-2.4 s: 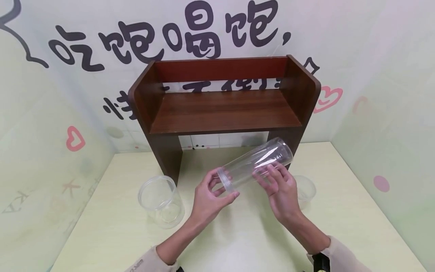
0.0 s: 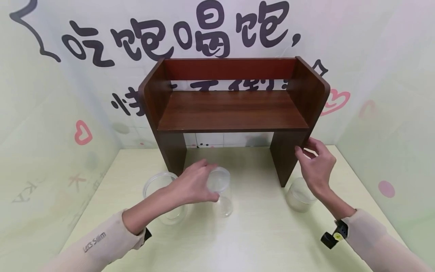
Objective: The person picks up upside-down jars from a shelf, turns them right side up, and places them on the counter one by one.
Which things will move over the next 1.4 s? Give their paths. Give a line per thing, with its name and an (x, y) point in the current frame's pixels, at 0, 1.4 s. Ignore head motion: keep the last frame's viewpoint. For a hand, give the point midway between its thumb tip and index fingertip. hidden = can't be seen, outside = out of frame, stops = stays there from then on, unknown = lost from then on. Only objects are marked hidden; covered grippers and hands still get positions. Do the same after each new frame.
left hand: (211, 181) (196, 167)

